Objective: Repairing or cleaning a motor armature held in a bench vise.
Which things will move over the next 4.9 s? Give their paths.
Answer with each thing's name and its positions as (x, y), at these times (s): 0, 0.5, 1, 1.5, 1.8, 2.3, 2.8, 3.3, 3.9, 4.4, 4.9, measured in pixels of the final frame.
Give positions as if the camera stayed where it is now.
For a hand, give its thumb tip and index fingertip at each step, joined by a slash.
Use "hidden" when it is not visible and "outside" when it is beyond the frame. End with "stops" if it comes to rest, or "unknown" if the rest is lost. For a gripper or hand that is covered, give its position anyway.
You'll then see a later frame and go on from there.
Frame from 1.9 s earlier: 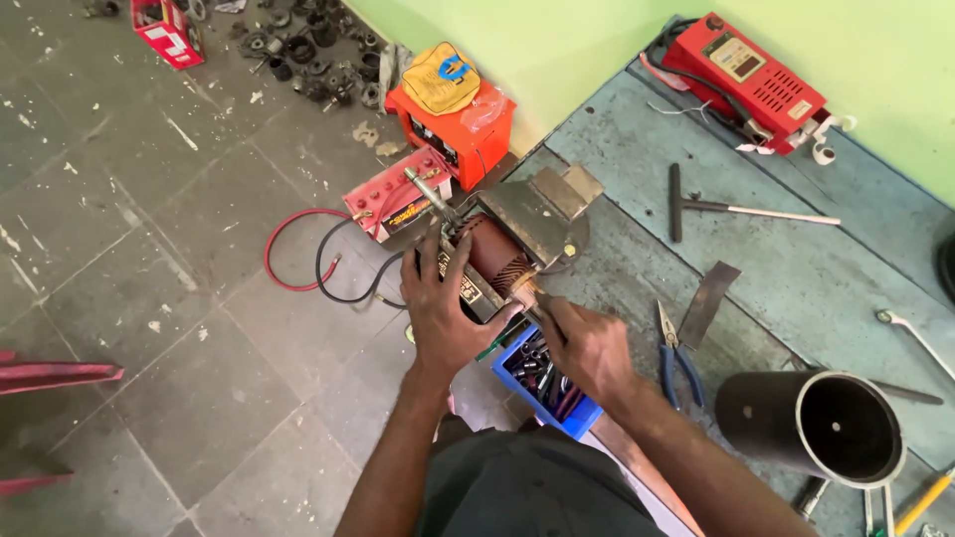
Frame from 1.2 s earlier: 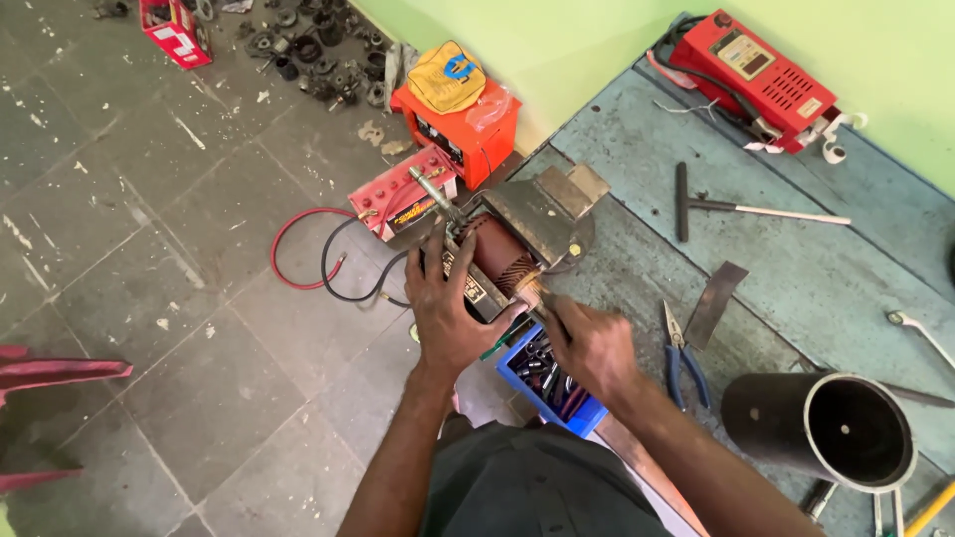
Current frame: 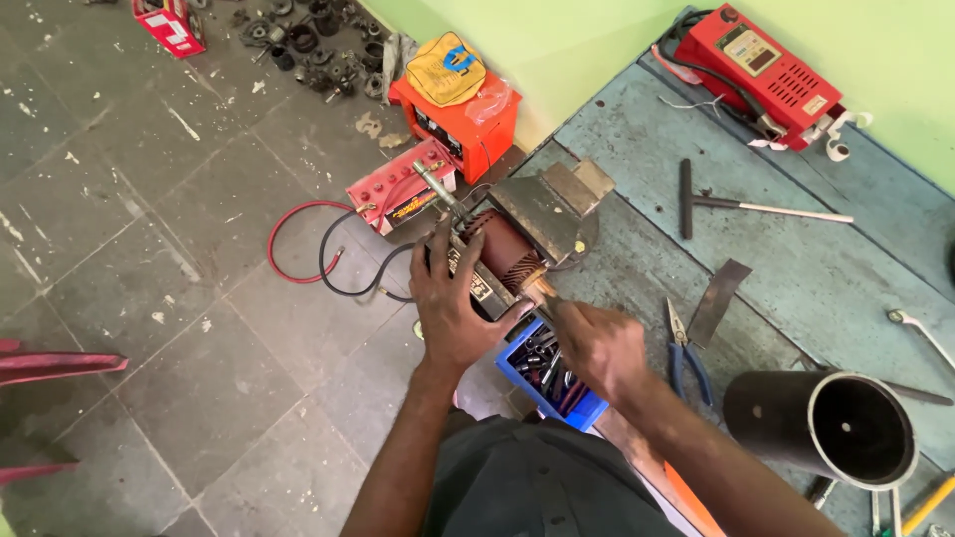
right hand: (558, 318)/(563, 320) (556, 312)/(558, 303) stops

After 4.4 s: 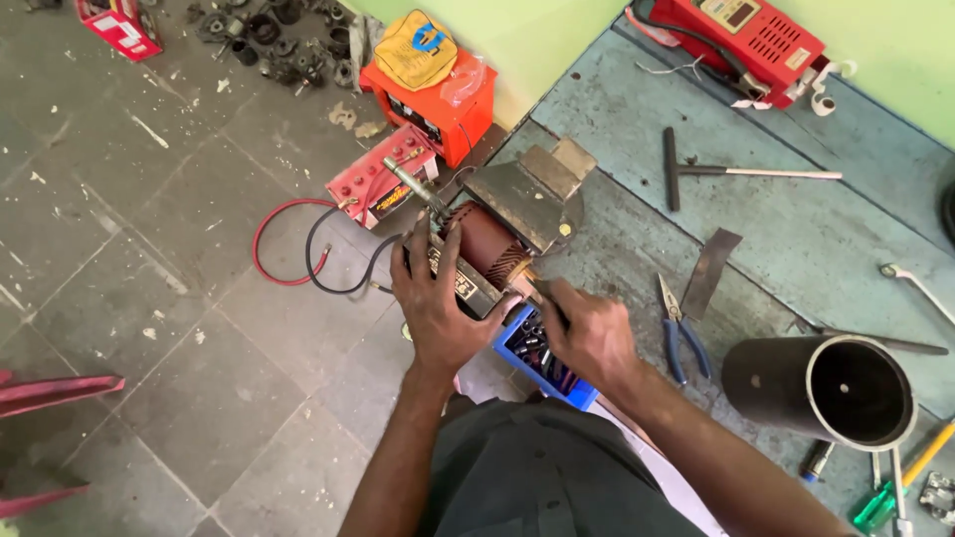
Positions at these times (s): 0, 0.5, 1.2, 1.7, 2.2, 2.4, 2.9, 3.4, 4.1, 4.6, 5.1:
right hand: (546, 305)/(547, 294) (542, 304)/(548, 295) (549, 309)/(553, 301) (547, 306)/(549, 296) (548, 308)/(549, 301) (549, 308)/(550, 313) (553, 307)/(552, 295) (550, 309)/(549, 298) (547, 313)/(553, 308) (562, 327)/(554, 319) (548, 317)/(556, 313)

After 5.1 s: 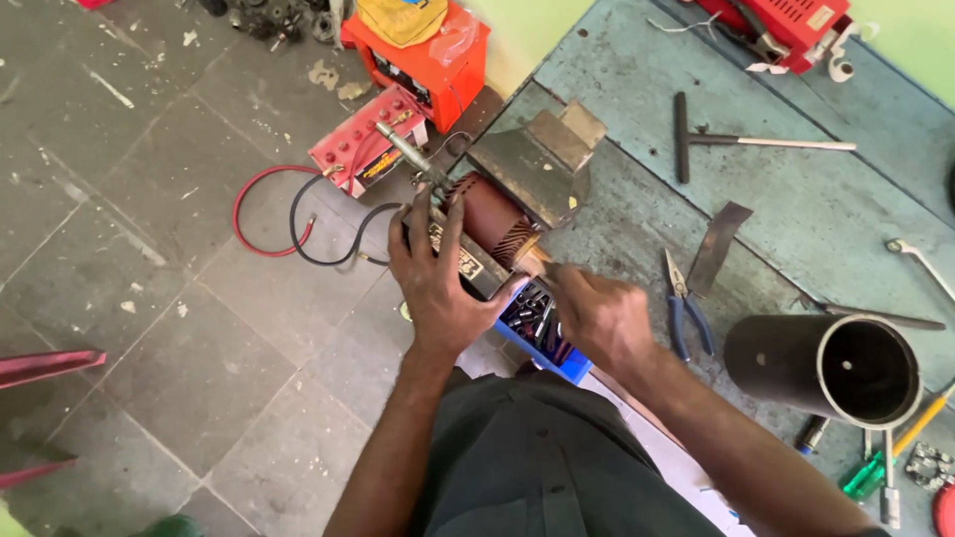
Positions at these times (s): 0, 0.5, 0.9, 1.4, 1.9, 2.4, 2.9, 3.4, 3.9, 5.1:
green-handled scraping blade: (551, 272) (546, 272) (562, 283) (561, 287) (558, 277) (554, 276) (555, 274) (561, 286) (564, 283) (598, 315)
right hand: (552, 288)/(561, 283) (554, 286)/(560, 284) (556, 286)/(556, 272) (559, 288)/(559, 275) (556, 284)/(558, 273) (556, 281)/(557, 270) (556, 286)/(560, 278) (561, 287)/(560, 278) (559, 287)/(558, 271) (607, 322)/(610, 295)

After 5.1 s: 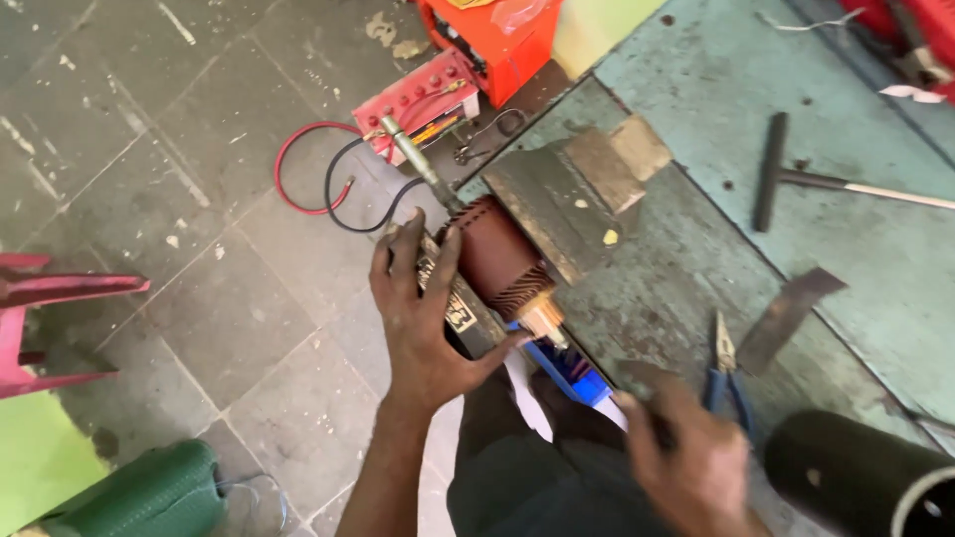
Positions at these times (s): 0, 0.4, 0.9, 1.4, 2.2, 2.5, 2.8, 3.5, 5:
green-handled scraping blade: (615, 388) (611, 385) (565, 356) (567, 352) (559, 340) (559, 355) (565, 358) (568, 351) (574, 368)
left hand: (532, 333)/(454, 234) (530, 343)/(448, 244) (523, 350)/(445, 250) (526, 355)/(443, 255) (526, 354)/(442, 254) (524, 354)/(442, 252) (526, 353)/(441, 252) (534, 359)/(451, 261) (534, 353)/(452, 258)
right hand: (624, 398)/(635, 366) (631, 413)/(631, 372) (578, 380)/(568, 356) (580, 371)/(573, 370) (568, 354)/(565, 358) (570, 366)/(562, 363) (576, 373)/(567, 364) (578, 370)/(573, 367) (572, 366)/(573, 355)

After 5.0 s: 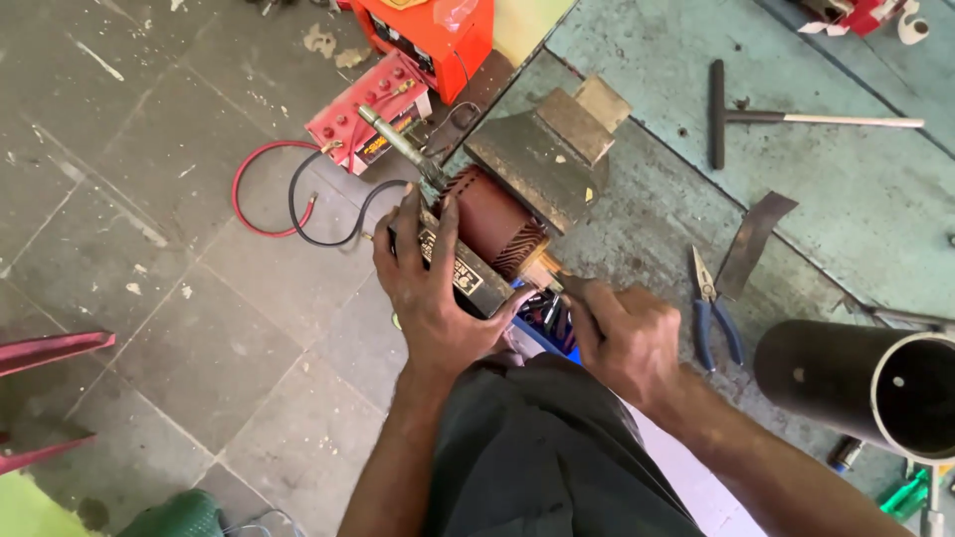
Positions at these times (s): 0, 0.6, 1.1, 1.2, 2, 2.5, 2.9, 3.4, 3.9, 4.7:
right hand: (569, 294)/(569, 281) (575, 302)/(579, 310) (574, 294)/(571, 290) (571, 294)/(571, 291) (572, 300)/(577, 294) (567, 290)/(573, 291) (567, 290)/(570, 280) (561, 291)/(564, 282) (560, 290)/(565, 282) (588, 305)/(591, 286)

